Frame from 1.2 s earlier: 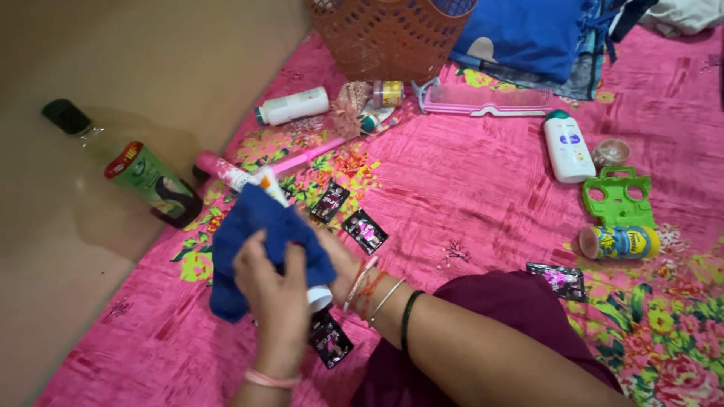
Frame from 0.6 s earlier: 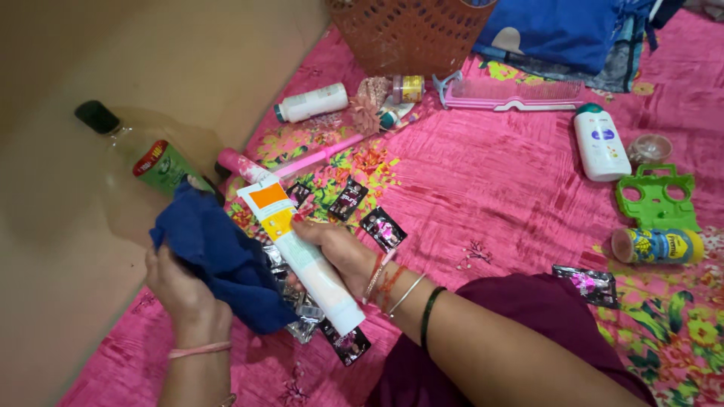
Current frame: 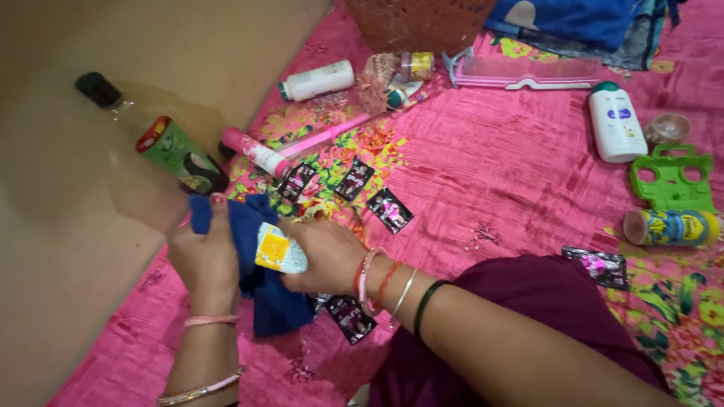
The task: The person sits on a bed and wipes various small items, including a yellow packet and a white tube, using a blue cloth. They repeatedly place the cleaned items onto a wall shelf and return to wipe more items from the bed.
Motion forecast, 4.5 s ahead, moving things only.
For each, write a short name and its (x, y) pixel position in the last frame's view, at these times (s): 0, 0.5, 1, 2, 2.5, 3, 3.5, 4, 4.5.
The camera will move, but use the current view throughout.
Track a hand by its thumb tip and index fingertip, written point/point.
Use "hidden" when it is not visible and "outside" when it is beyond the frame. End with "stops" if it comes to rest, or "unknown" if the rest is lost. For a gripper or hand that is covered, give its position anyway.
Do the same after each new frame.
blue cloth: (251, 258) (238, 229) (308, 208) (332, 192) (322, 200) (285, 199) (316, 191) (272, 233) (230, 250)
white toothpaste tube: (281, 250) (309, 231) (345, 262) (359, 201) (347, 197) (305, 276) (357, 252) (312, 269) (308, 239)
left hand: (221, 200)/(218, 225) (188, 190)/(202, 191) (355, 219)/(335, 182) (345, 244)/(339, 210) (331, 222)/(325, 198) (265, 206)/(262, 185) (359, 230)/(329, 185) (229, 206)/(232, 199) (163, 207)/(192, 200)
right hand: (280, 281)/(278, 226) (279, 228)/(287, 208) (346, 169)/(320, 183) (370, 161)/(341, 172) (361, 157)/(330, 172) (296, 217)/(277, 253) (358, 161)/(325, 195) (294, 234)/(274, 260) (295, 240)/(290, 231)

